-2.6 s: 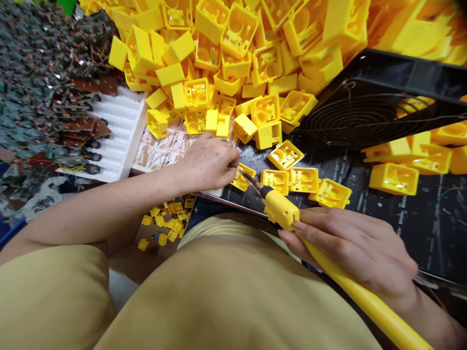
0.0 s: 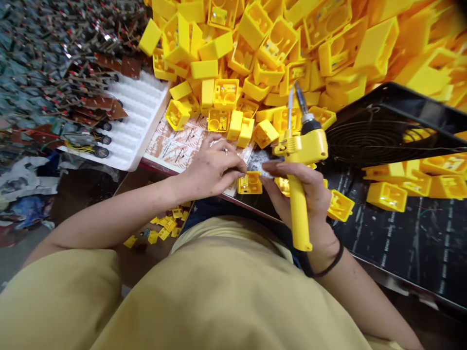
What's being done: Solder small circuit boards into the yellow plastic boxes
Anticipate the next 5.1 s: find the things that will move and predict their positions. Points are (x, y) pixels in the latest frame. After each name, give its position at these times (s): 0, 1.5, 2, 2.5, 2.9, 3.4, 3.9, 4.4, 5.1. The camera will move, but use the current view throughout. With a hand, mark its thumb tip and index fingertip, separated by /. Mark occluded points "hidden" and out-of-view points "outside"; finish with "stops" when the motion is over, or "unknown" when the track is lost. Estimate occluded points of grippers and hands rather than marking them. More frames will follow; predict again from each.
yellow soldering iron: (301, 163) (326, 235) (342, 233) (331, 202) (325, 182) (301, 173) (304, 179) (292, 172) (291, 172)
yellow plastic box: (250, 183) (262, 180) (262, 180) (266, 181) (158, 224) hidden hidden hidden hidden
yellow plastic box: (246, 132) (246, 132) (246, 132) (246, 132) (246, 132) (247, 170) (255, 181) (263, 181) (265, 184)
yellow plastic box: (235, 125) (235, 125) (235, 125) (235, 125) (235, 125) (235, 125) (235, 125) (238, 153) (243, 175)
yellow plastic box: (283, 185) (283, 185) (283, 185) (283, 185) (283, 185) (277, 189) (277, 194) hidden hidden
left hand: (242, 171)/(243, 175) (245, 180)/(241, 182) (246, 181)/(242, 183) (260, 194)/(274, 171) (227, 168)/(237, 150) (245, 187)/(254, 163) (242, 184)/(268, 162) (238, 163)/(235, 149) (235, 176)/(239, 142)
right hand: (260, 183)/(273, 170) (308, 239)/(327, 240) (334, 242)/(345, 240) unknown

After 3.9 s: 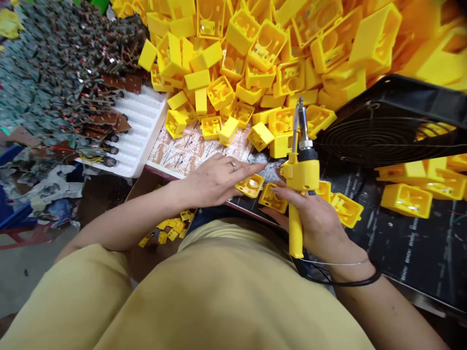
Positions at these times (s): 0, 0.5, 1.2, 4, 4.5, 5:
yellow soldering iron: (299, 183) (285, 176) (288, 175) hidden outside (370, 241)
yellow plastic box: (250, 185) (257, 185) (263, 187) stops
yellow plastic box: (229, 131) (232, 158) (238, 179) (244, 179) stops
yellow plastic box: (274, 197) hidden hidden (290, 194) stops
left hand: (238, 187)/(263, 166) (232, 167)/(230, 154) (229, 181)/(233, 146) unknown
right hand: (270, 208)/(274, 189) (257, 198)/(258, 180) (263, 202)/(264, 183) outside unknown

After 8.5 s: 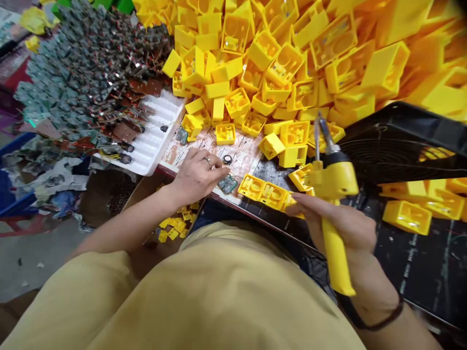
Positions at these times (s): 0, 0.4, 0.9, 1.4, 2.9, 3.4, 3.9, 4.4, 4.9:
yellow soldering iron: (333, 194) (272, 177) (363, 204) (335, 239) (344, 236) (329, 214) (319, 198) (305, 191) (317, 215)
small green circuit board: (228, 184) (228, 186) (232, 189) (235, 192) (235, 192) (235, 192) (235, 192) (235, 192) hidden
left hand: (225, 173)/(226, 171) (239, 173)/(241, 175) (239, 175)/(243, 179) (240, 178)/(241, 182) (242, 179)/(236, 181) (246, 163)/(241, 163) (216, 166)/(215, 165) (226, 150)/(218, 150) (247, 177)/(248, 180)
right hand: (289, 204)/(285, 197) (251, 194)/(252, 184) (320, 229)/(323, 202) (319, 243)/(340, 218) (322, 239)/(340, 243) unknown

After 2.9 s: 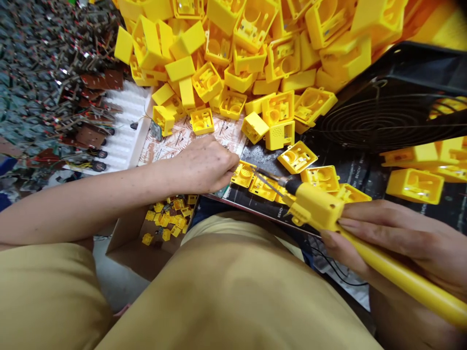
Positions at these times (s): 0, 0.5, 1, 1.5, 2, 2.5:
yellow soldering iron: (336, 224) (320, 198) (309, 181) (292, 175) (306, 202) (324, 238)
left hand: (226, 170)/(220, 174) (224, 153)/(221, 153) (197, 160)/(196, 159) (196, 142)/(191, 142) (230, 168)/(232, 170) (239, 168)/(233, 168)

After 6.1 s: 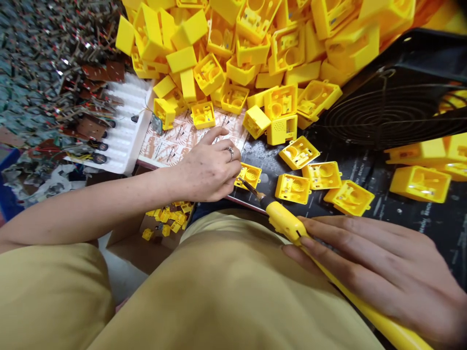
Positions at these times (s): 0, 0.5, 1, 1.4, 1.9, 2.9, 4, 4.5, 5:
yellow soldering iron: hidden (335, 236) (334, 202) (333, 179) (294, 171) (306, 167) (279, 154) (266, 151) (281, 181)
yellow plastic box: (248, 177) (248, 177) (248, 177) (244, 174) (152, 217) hidden hidden hidden hidden
yellow plastic box: (203, 116) (203, 116) (203, 116) (203, 116) (203, 117) (245, 176) (252, 176) (262, 179) (264, 180)
yellow plastic box: (164, 113) (164, 113) (164, 113) (164, 113) (164, 113) (166, 112) (218, 166) (238, 171) (241, 171)
yellow plastic box: (293, 189) (293, 189) (293, 189) (293, 189) (268, 186) (272, 183) (270, 183) (280, 183) (290, 183)
small green circuit board: (156, 124) (156, 124) (156, 124) (156, 124) hidden hidden (149, 136) (200, 179) (212, 179)
left hand: (234, 177)/(229, 180) (234, 176)/(229, 176) (235, 190)/(253, 154) (238, 192)/(253, 156) (197, 134)/(204, 120) (190, 135)/(182, 113) (153, 119)/(160, 123) (212, 162)/(218, 161) (225, 161)/(230, 162)

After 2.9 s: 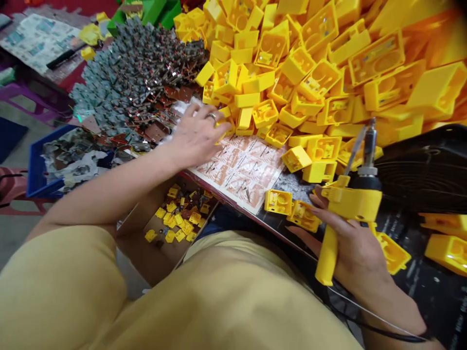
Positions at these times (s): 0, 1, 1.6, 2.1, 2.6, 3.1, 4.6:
yellow soldering iron: (347, 209) (323, 191) (313, 186) (325, 217) (338, 253) (347, 258) (368, 255)
yellow plastic box: (278, 202) (285, 204) (296, 209) stops
yellow plastic box: (221, 131) (256, 187) (273, 196) stops
yellow plastic box: (304, 216) (305, 215) (316, 218) (327, 220) (327, 220) (327, 220) hidden
small green circuit board: hidden (200, 146) (235, 194) (247, 197) hidden hidden (251, 199)
left hand: (236, 154)/(233, 134) (208, 133)/(210, 137) (251, 182)/(255, 182) (263, 184)/(267, 186) (264, 183)/(261, 183) (265, 184)/(261, 183) (265, 188)/(260, 191)
right hand: (292, 225)/(301, 207) (280, 213)/(290, 191) (274, 207)/(283, 191) unknown

